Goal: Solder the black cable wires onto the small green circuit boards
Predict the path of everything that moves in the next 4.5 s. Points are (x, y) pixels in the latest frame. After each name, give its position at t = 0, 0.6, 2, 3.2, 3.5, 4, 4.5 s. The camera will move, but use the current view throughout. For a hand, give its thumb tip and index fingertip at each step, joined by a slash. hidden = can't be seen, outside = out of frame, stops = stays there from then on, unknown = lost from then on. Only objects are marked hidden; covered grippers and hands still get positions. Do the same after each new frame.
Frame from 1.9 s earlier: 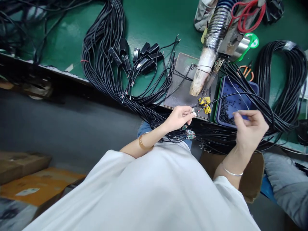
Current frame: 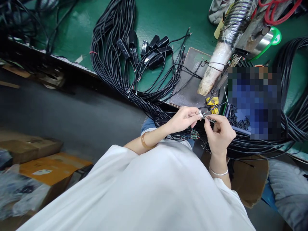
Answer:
black cable with green circuit board: (205, 116) (206, 116) (211, 105) (208, 108) stops
black cable with stripped wires: (195, 116) (195, 117) (197, 103) stops
left hand: (204, 116)/(200, 121) (204, 120)/(199, 121) (208, 104)/(204, 108) (203, 106)/(200, 111) (204, 106)/(201, 112) (209, 104)/(204, 109) (206, 105)/(201, 112)
right hand: (207, 120)/(207, 117) (207, 120)/(206, 120) (212, 110)/(211, 109) (238, 121)/(244, 117) (215, 114)/(217, 113) (212, 111)/(213, 111) (211, 113)/(212, 113)

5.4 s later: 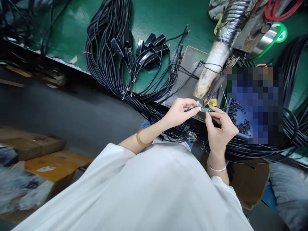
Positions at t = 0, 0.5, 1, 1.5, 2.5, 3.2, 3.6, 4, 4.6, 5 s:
black cable with green circuit board: (205, 110) (208, 108) (205, 112) (209, 141) (197, 127) (196, 128) (194, 128) stops
black cable with stripped wires: (193, 107) (194, 106) (194, 107) (185, 143) (168, 137) stops
left hand: (201, 110)/(199, 113) (204, 107)/(201, 110) (204, 111)/(196, 114) (189, 149)/(189, 153) (151, 82)/(153, 86) (160, 88)/(164, 89) (149, 73)/(154, 85) (167, 92)/(165, 95) (167, 54)/(165, 60) (174, 85)/(172, 85)
right hand: (208, 114)/(207, 115) (208, 113)/(207, 112) (207, 118)/(207, 119) (224, 132)/(221, 130) (206, 129)/(209, 125) (206, 130)/(208, 125) (205, 134)/(206, 129) (205, 132)/(206, 128) (203, 133)/(203, 129) (203, 133)/(203, 129)

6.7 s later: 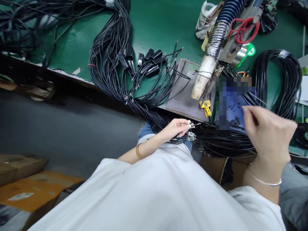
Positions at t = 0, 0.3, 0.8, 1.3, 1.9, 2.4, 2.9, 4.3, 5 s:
black cable with stripped wires: (190, 125) (189, 119) (188, 115) (193, 116) (191, 112) (191, 111) (190, 112) (191, 107) (190, 110)
black cable with green circuit board: hidden (236, 86) hidden hidden (203, 119) (205, 115) (203, 111) (207, 110) (203, 113)
left hand: (193, 126)/(192, 129) (197, 123)/(195, 122) (194, 117)/(193, 119) (202, 119)/(197, 124) (202, 116)/(194, 121) (199, 113)/(196, 113) (199, 114)/(197, 117) (199, 113)/(197, 116) (198, 115)/(194, 118)
right hand: (244, 111)/(247, 112) (234, 85)/(243, 88) unknown

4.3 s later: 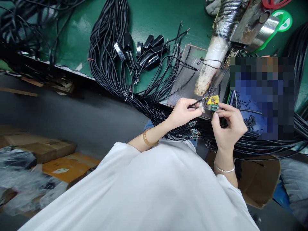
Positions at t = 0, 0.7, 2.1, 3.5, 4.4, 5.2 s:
black cable with stripped wires: (194, 104) (193, 108) (196, 101) (196, 117) (194, 115) (193, 106)
black cable with green circuit board: (213, 108) (208, 111) (209, 104) (211, 118) (209, 116) (207, 107)
left hand: (203, 111)/(201, 114) (202, 114)/(197, 117) (201, 106)/(201, 109) (201, 120)/(205, 114) (202, 116)/(198, 121) (203, 106)/(198, 113)
right hand: (214, 115)/(216, 117) (211, 118)/(212, 119) (208, 111)/(208, 112) (216, 112)/(218, 114) (236, 129)/(244, 124) (208, 114)/(209, 116)

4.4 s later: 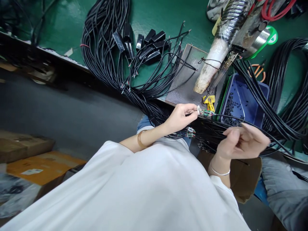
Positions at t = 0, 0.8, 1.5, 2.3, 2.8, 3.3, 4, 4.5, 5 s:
black cable with stripped wires: (192, 112) (192, 104) (193, 102) (193, 102) (193, 103) (194, 103) (192, 108) (190, 112) (192, 107)
black cable with green circuit board: (206, 114) (205, 105) (207, 102) (206, 102) (205, 104) (207, 103) (206, 107) (203, 112) (204, 108)
left hand: (200, 113)/(196, 118) (202, 104)/(197, 110) (201, 101)/(196, 108) (201, 102)/(198, 108) (199, 106)/(195, 110) (201, 103)/(200, 108) (201, 109)/(198, 113) (198, 113)/(195, 117) (199, 107)/(194, 113)
right hand: (231, 126)/(239, 121) (205, 112)/(206, 114) (205, 108)/(206, 110) (205, 108)/(205, 110) (204, 110)/(205, 112) (205, 108)/(205, 111) (210, 111)/(209, 111) (208, 115)/(208, 114) (207, 116)/(208, 114)

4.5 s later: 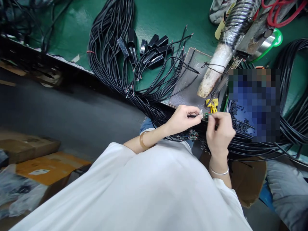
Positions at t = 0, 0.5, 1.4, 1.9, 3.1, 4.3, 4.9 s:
black cable with stripped wires: (193, 116) (195, 110) (196, 107) (195, 107) (196, 105) (182, 132) (182, 132)
black cable with green circuit board: (206, 116) (208, 112) (209, 107) (209, 109) (211, 108) (205, 127) (210, 127)
black cable with stripped wires: hidden hidden hidden hidden hidden (130, 59) (180, 113)
left hand: (201, 117)/(198, 121) (202, 111)/(198, 116) (204, 108)/(202, 112) (204, 108)/(202, 112) (208, 108)/(204, 111) (134, 60)/(133, 63) (191, 115)/(190, 116)
right hand: (212, 119)/(212, 118) (211, 120)/(212, 118) (209, 112)/(210, 114) (208, 115)/(209, 117) (210, 113)/(210, 115) (208, 125)/(212, 125) (212, 122)/(217, 123)

